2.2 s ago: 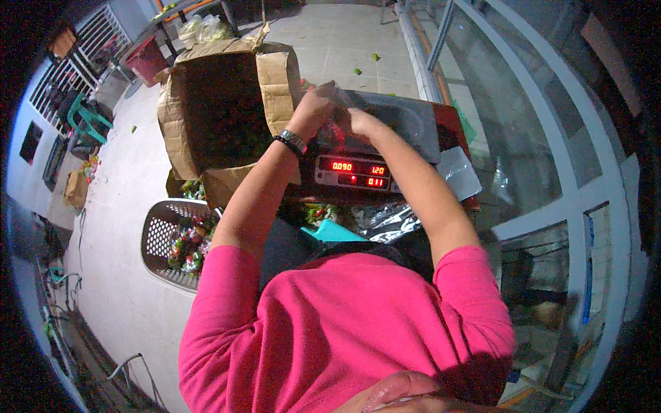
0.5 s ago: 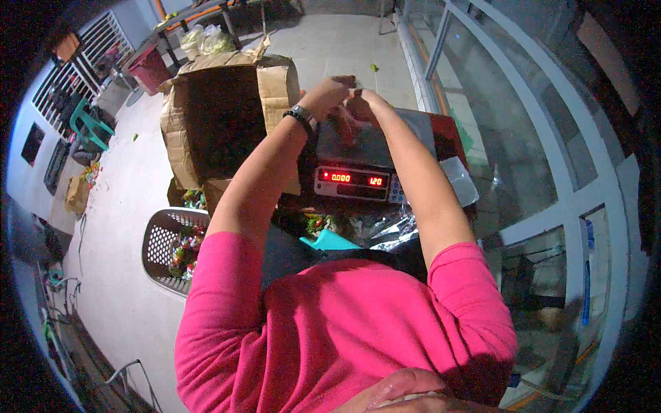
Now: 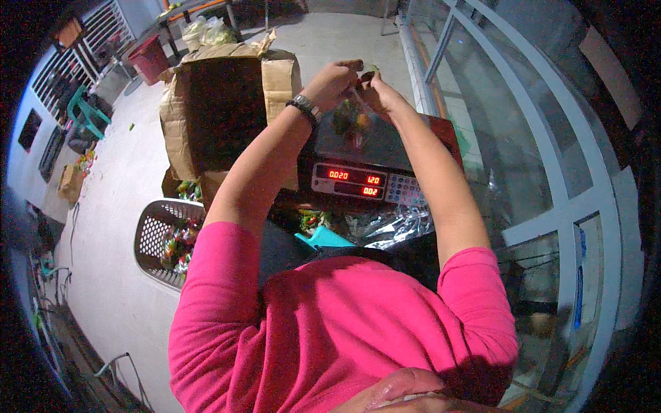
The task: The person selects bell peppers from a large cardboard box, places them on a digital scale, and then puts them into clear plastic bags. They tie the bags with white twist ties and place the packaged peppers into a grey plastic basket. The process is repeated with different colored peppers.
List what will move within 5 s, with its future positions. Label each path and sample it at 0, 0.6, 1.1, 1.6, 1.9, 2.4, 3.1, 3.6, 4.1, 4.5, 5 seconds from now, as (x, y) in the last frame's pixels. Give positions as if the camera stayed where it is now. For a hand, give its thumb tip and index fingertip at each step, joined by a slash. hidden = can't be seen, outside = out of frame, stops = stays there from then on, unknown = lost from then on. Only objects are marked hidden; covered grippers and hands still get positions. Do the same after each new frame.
clear plastic bag: (352, 114) (347, 121) (350, 120) (373, 114) (370, 126) (365, 141) (335, 187) (336, 215) (341, 238) (351, 223) (347, 237)
bunch of red and green peppers: (352, 124) (345, 134) (349, 137) (373, 129) (364, 145) (362, 158) (327, 209) (333, 221) (342, 242) (347, 236) (351, 244)
left hand: (351, 93)/(357, 83) (351, 76)/(362, 64) (328, 63)/(342, 59) (366, 55)/(368, 60) (362, 51)/(361, 57) (356, 67)/(351, 67) (301, 140)/(307, 144) (307, 176)/(322, 146) (309, 272)/(355, 234) (344, 265)/(351, 224) (347, 274)/(365, 248)
right hand: (358, 77)/(350, 85) (342, 111)/(343, 106) (374, 88)/(371, 84) (421, 73)/(403, 70) (432, 74)/(416, 70) (435, 90)/(420, 87) (417, 150)/(398, 145) (348, 199)/(342, 181) (314, 211)/(321, 215) (339, 182)/(340, 184) (308, 204)/(309, 208)

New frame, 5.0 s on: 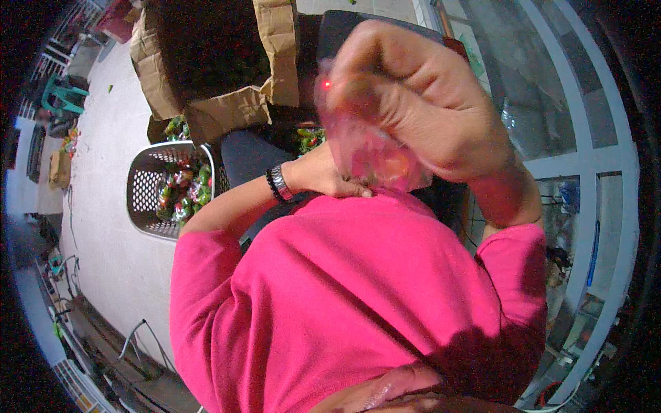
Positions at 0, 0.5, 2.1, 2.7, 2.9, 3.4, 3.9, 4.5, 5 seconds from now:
clear plastic bag: (374, 155) (318, 143) (335, 73) (343, 95) (342, 89) (341, 93) (340, 60) (340, 96) (336, 88)
bunch of red and green peppers: (380, 164) (327, 147) (357, 83) (359, 103) (362, 90) (354, 104) (353, 64) (352, 103) (347, 99)
left hand: (366, 201)/(385, 168) (406, 183)/(408, 174) (322, 65)/(325, 65) (332, 69)/(326, 81) (323, 62)/(327, 70) (332, 82)/(330, 75) (326, 76)/(335, 84) (320, 87)/(317, 77) (322, 72)/(334, 74)
right hand: (341, 97)/(340, 107) (239, 66)/(245, 71) (352, 107)/(368, 61) (395, 69)/(354, 83) (386, 93)/(360, 101) (378, 128)/(366, 92) (382, 148)/(355, 107) (397, 75)/(349, 83) (369, 136)/(368, 87)

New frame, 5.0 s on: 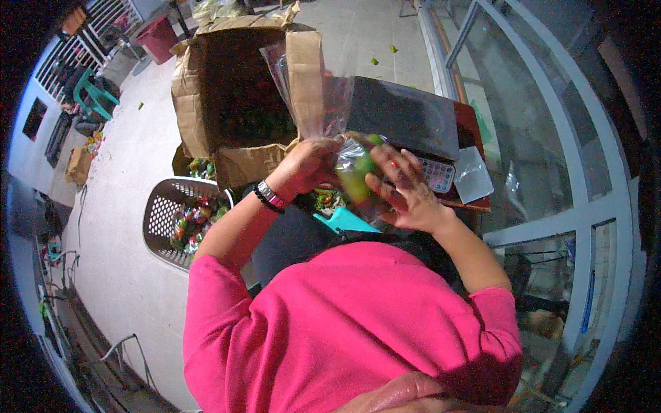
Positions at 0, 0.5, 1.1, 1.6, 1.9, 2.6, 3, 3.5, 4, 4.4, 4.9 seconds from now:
clear plastic bag: (353, 160) (347, 166) (352, 158) (368, 159) (361, 136) (378, 172) (346, 182) (344, 222) (340, 232) (341, 238) (344, 224)
bunch of red and green peppers: (362, 170) (343, 189) (365, 153) (383, 167) (381, 151) (392, 181) (344, 196) (340, 236) (339, 237) (340, 243) (344, 230)
left hand: (342, 144)/(352, 145) (342, 150)/(348, 143) (344, 140)/(345, 138) (354, 156)/(356, 163) (351, 139)/(354, 138) (358, 160)/(361, 149) (356, 149)/(367, 144) (363, 200)/(366, 203) (366, 207)/(372, 199) (372, 205)/(379, 204) (368, 189)/(366, 195)
right hand: (378, 205)/(380, 164) (376, 212)/(378, 152) (417, 153)/(370, 161) (393, 180)/(390, 141) (446, 153)/(400, 142) (396, 157)/(372, 159) (378, 162)/(368, 144) (412, 134)/(416, 150) (360, 239)/(348, 186) (394, 186)/(370, 203) (417, 161)/(417, 156)

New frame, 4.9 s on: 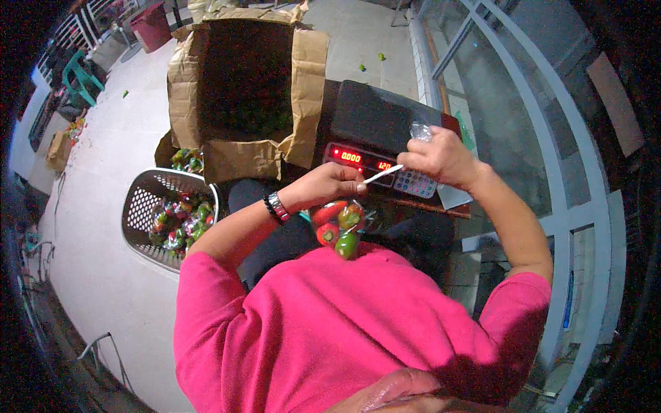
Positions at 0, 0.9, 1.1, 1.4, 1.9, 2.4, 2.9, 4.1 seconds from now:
clear plastic bag: (340, 222) (391, 126) (405, 151) (397, 185) (433, 141) (389, 145) (384, 143) (377, 171)
bunch of red and green peppers: (339, 227) (390, 127) (405, 153) (396, 191) (433, 144) (387, 149) (382, 147) (376, 174)
left hand: (364, 188)/(360, 194) (367, 172)/(373, 147) (366, 147)/(366, 114) (402, 169)/(417, 140) (406, 240)/(423, 205) (397, 123)/(397, 105) (387, 126)/(382, 120) (373, 128)/(374, 129)
right hand: (413, 164)/(413, 160) (430, 84)/(433, 81) (426, 91)/(424, 86) (436, 92)/(435, 89) (425, 65)/(428, 66) (423, 79)/(425, 76) (437, 102)/(436, 119) (388, 139)/(379, 146)

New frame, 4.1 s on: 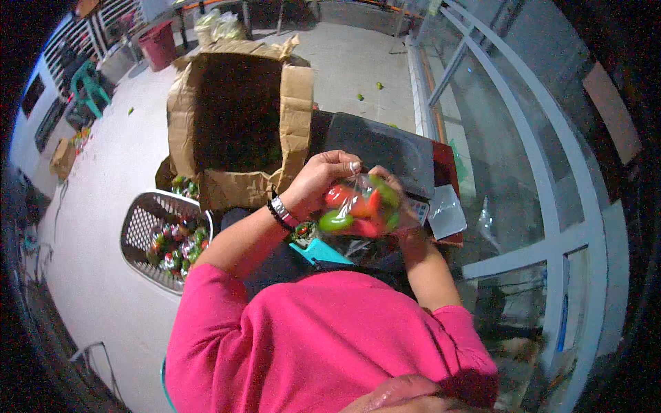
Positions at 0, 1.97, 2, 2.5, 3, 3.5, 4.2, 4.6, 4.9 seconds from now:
clear plastic bag: (362, 204) (360, 172) (361, 172) (357, 159) (358, 161) stops
bunch of red and green peppers: (360, 208) (361, 176) (361, 175) (357, 163) (357, 166) stops
left hand: (357, 163)/(358, 164) (358, 160)/(362, 153) (356, 158)/(359, 149) (349, 152)/(346, 152) (350, 156)/(353, 149) (365, 144)/(360, 148) (362, 150)/(361, 144) (359, 155)/(362, 145) (359, 155)/(358, 157)
right hand: (374, 173)/(366, 180) (375, 155)/(374, 155) (374, 152)/(374, 150) (368, 146)/(362, 141) (364, 143)/(366, 139) (371, 144)/(372, 141) stops

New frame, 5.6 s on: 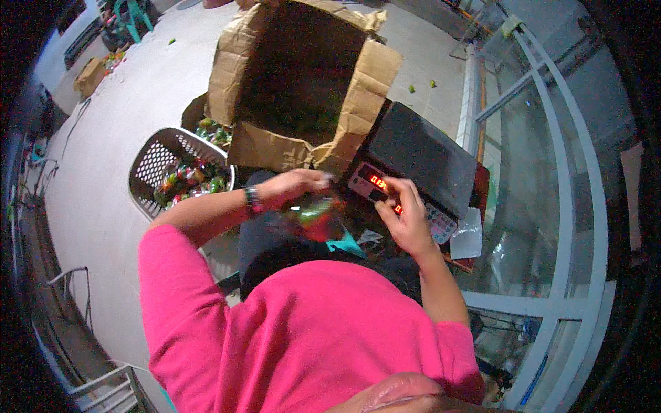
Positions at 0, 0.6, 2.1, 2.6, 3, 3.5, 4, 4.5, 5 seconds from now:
handful of green peppers: hidden hidden hidden hidden hidden (290, 82) (435, 132) (429, 150) (421, 148)
left hand: (329, 184)/(336, 188) (255, 190)/(244, 187) (362, 236)/(367, 228) (372, 188)/(377, 190) (364, 185)/(369, 186) (355, 168)/(361, 166) (366, 182)/(369, 179) (366, 179)/(371, 172) (366, 176)/(370, 172)
right hand: (382, 200)/(388, 180) (405, 235)/(412, 221) (330, 122)/(333, 96) (318, 124)/(321, 101) (317, 133)/(323, 116) (284, 74)/(298, 55) (426, 143)/(441, 118) (430, 164)/(436, 146) (429, 167)/(435, 146)

